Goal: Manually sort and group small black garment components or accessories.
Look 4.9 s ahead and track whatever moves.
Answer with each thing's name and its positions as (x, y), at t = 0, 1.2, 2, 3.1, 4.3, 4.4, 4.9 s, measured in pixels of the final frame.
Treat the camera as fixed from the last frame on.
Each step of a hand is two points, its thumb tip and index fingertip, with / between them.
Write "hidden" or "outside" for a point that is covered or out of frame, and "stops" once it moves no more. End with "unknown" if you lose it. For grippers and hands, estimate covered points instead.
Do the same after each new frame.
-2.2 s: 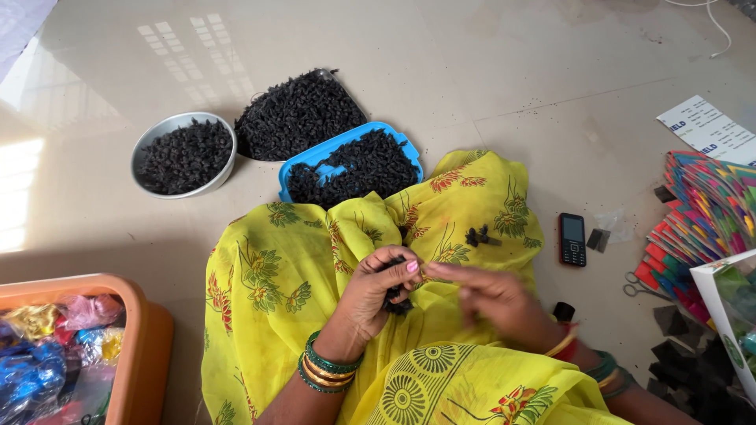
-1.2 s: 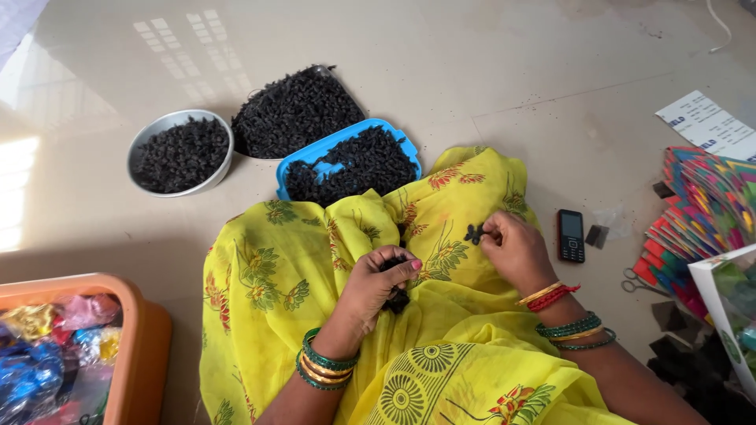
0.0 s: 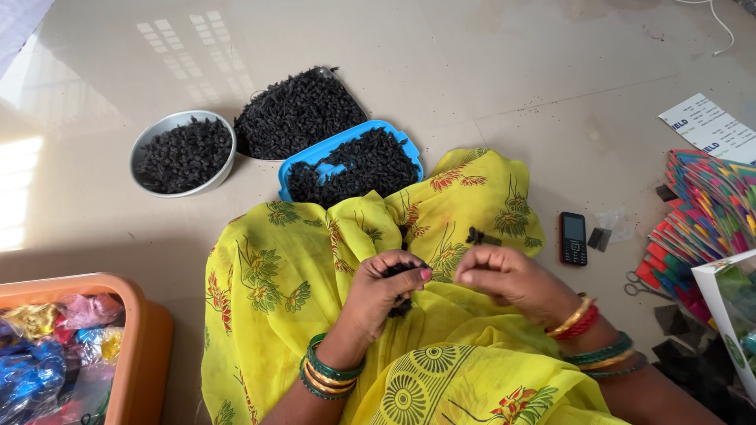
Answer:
left hand: (426, 274)/(421, 271) (434, 281)/(434, 276) (422, 273)/(414, 267) (400, 261)/(396, 251) (420, 276)/(421, 274) (425, 283)/(421, 282) (414, 260)/(412, 257)
right hand: (468, 274)/(460, 266) (448, 266)/(447, 268) (460, 285)/(451, 219) (517, 335)/(480, 341) (590, 251)/(572, 239) (581, 248)/(565, 237) (478, 246)/(489, 238)

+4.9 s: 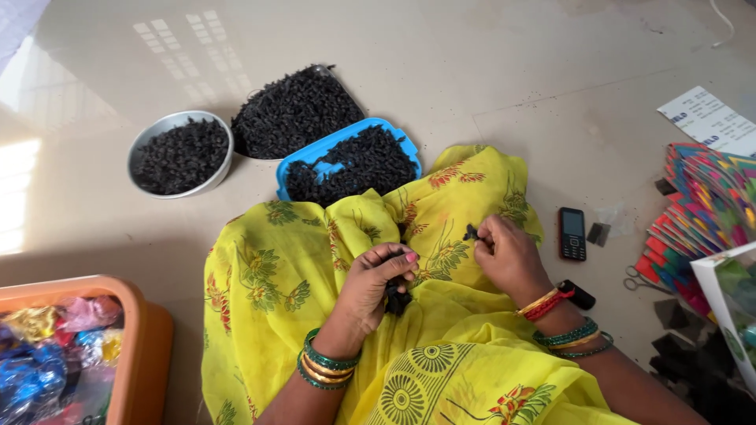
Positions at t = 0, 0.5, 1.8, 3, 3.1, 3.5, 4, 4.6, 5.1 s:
small black fabric piece: (471, 233) (426, 253) hidden hidden hidden hidden hidden hidden hidden
left hand: (411, 257)/(409, 254) (418, 262)/(421, 260) (425, 263)/(425, 261) (429, 277)/(428, 264) (420, 269)/(412, 263) (421, 264)/(417, 267) (401, 261)/(404, 253) (425, 273)/(419, 268) (406, 267)/(407, 258)
right hand: (475, 243)/(486, 235) (437, 266)/(439, 258) (436, 289)/(434, 296) (510, 257)/(489, 242) (508, 299)/(481, 298) (445, 296)/(427, 235) (524, 240)/(528, 188) (447, 300)/(445, 222) (452, 299)/(417, 274)

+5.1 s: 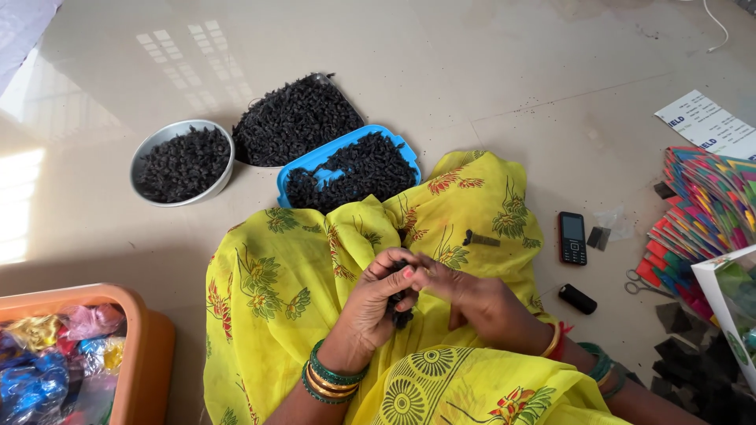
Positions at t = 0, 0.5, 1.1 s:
right hand: (454, 302)/(419, 277) (592, 244)/(572, 244) (478, 238)/(471, 232)

